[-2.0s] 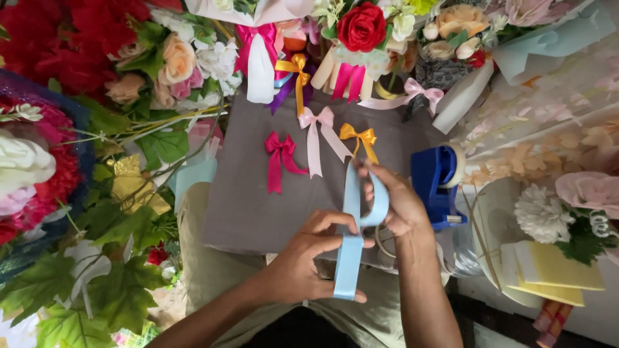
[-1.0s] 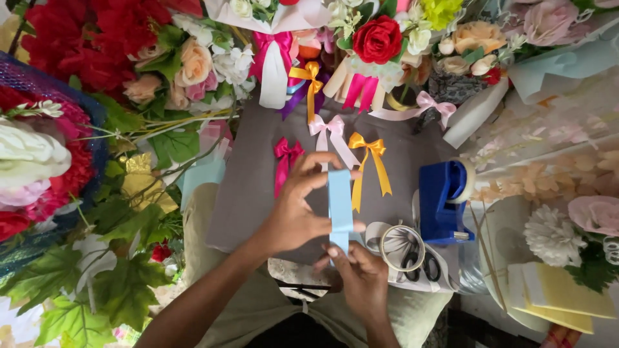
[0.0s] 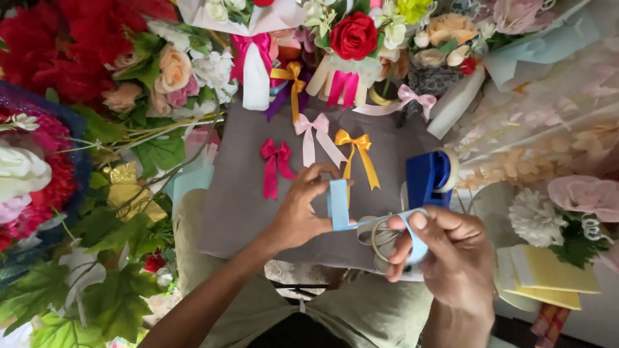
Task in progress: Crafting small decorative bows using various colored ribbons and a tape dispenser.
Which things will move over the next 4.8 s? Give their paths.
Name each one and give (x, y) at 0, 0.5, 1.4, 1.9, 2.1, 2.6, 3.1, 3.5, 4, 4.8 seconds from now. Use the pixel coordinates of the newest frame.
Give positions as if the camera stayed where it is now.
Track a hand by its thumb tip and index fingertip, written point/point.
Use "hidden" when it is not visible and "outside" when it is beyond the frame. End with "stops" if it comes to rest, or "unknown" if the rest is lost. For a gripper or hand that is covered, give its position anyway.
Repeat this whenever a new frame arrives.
light blue satin ribbon: (341, 215) (329, 212) (353, 216) (352, 233) (364, 220) (345, 223) (352, 221) (343, 210) (341, 201) (346, 224)
left hand: (355, 224)/(353, 184) (338, 200)/(333, 165) (370, 273)/(345, 241) (369, 256)/(351, 225) (360, 232)/(348, 218) (353, 235)/(348, 204) (366, 248)/(366, 192) (361, 235)/(361, 184) (358, 218)/(356, 174) (357, 232)/(357, 193)
right hand: (413, 219)/(393, 223) (379, 310)/(367, 314) (364, 154)/(355, 166) (363, 167)/(339, 162) (369, 192)/(350, 183) (401, 209)/(401, 205) (340, 230)/(352, 195) (336, 214)/(333, 209) (328, 224)/(327, 226) (397, 250)/(390, 243)

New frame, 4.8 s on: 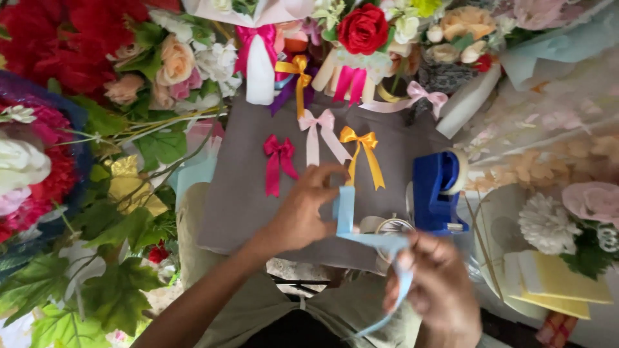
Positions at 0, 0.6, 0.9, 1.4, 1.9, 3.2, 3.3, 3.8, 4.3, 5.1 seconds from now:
light blue satin ribbon: (348, 227) (363, 227) (350, 238) (328, 202) (348, 223) (338, 203) (337, 198) (344, 212) (340, 210) (342, 214)
left hand: (359, 236)/(360, 196) (373, 273)/(343, 246) (365, 274)/(370, 224) (344, 229)/(341, 178) (356, 231)/(357, 210) (343, 220)/(359, 199) (347, 214)/(356, 195) (362, 232)/(356, 202) (360, 229)/(349, 206) (355, 234)/(356, 191)
right hand: (400, 257)/(392, 249) (374, 170)/(366, 179) (382, 170)/(357, 163) (353, 242)/(347, 242) (336, 247)/(342, 243) (282, 250)/(318, 221) (293, 255)/(312, 213) (357, 213)/(349, 189) (355, 224)/(345, 217) (376, 236)/(374, 238)

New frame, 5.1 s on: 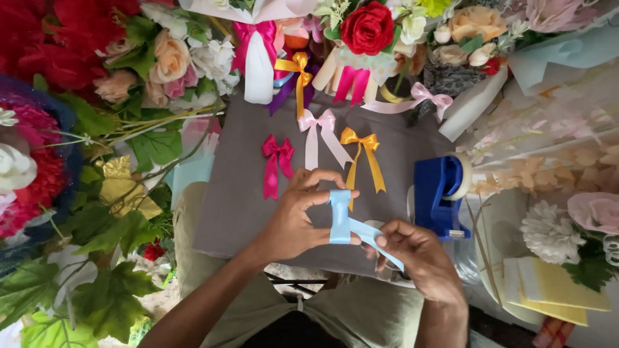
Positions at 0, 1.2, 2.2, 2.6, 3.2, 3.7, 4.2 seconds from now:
light blue satin ribbon: (342, 220) (343, 214) (344, 232) (343, 217) (333, 202) (335, 209) (334, 211)
left hand: (356, 243)/(357, 197) (350, 235)/(352, 222) (361, 254)/(340, 236) (355, 235)/(326, 224) (347, 218)/(336, 198) (330, 214)/(315, 213) (341, 222)/(321, 216)
right hand: (376, 242)/(374, 244) (351, 232)/(349, 207) (354, 227)/(351, 217) (340, 225)/(343, 212) (355, 213)/(353, 203) (348, 221)/(345, 210) (351, 219)/(346, 216)

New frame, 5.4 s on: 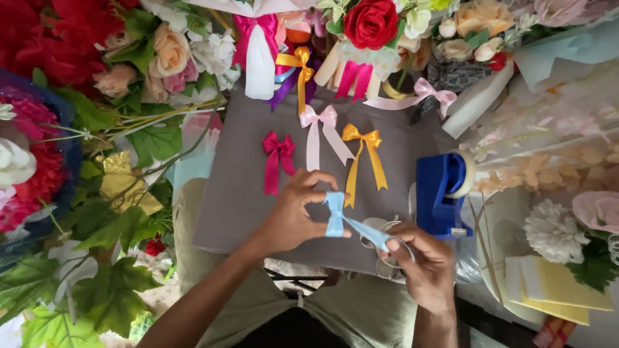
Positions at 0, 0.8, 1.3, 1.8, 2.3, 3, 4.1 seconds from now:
light blue satin ribbon: (338, 216) (337, 222) (332, 220) (334, 223) (339, 233) (332, 233) (308, 220)
left hand: (347, 234)/(347, 206) (350, 243)/(345, 217) (346, 244)/(349, 204) (348, 249)/(352, 210) (350, 257)/(354, 227) (343, 241)/(345, 222) (321, 232)/(314, 207)
right hand: (391, 241)/(386, 246) (351, 229)/(355, 235) (353, 224)/(354, 226) (343, 229)/(339, 227) (354, 228)/(347, 231) (334, 232)/(333, 234) (331, 241)/(339, 223)

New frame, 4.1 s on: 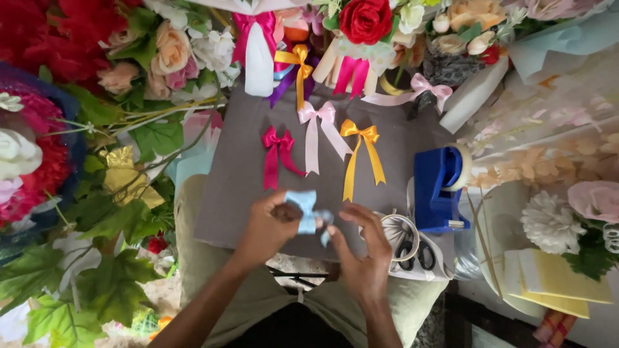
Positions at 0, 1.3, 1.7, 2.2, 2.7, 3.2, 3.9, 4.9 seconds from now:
light blue satin ribbon: (307, 213) (318, 220) (319, 214) stops
left hand: (319, 225)/(313, 200) (309, 197)/(298, 216) (318, 195)/(313, 215) (315, 195)/(311, 217) (315, 198)/(318, 215) (318, 201)/(319, 217) (324, 210)/(320, 211) (321, 214)/(326, 211)
right hand: (329, 233)/(337, 215) (327, 241)/(335, 240) (324, 232)/(340, 222) (328, 223)/(338, 217) (324, 224)/(335, 218) (324, 221)/(343, 215) (320, 220)/(329, 218) (322, 226)/(327, 213)

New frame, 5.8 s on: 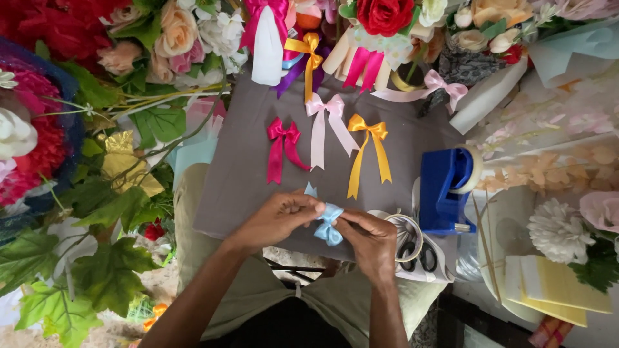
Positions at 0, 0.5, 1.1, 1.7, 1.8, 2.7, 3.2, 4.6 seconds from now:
light blue satin ribbon: (328, 221) (327, 217) (324, 203) (322, 197) (323, 198) (324, 188) (324, 194) (325, 214)
left hand: (324, 207)/(332, 209) (333, 223)/(284, 161) (332, 201)/(333, 202) (327, 195)/(325, 195) (333, 198)/(330, 196) (329, 192)/(326, 183) (321, 197)/(321, 175) (327, 192)/(327, 192)
right hand: (330, 221)/(333, 214) (334, 214)/(340, 213) (331, 210)/(337, 205) (337, 210)/(345, 197) (330, 208)/(346, 185) (304, 217)/(335, 189) (315, 208)/(318, 202) (330, 201)/(334, 200)

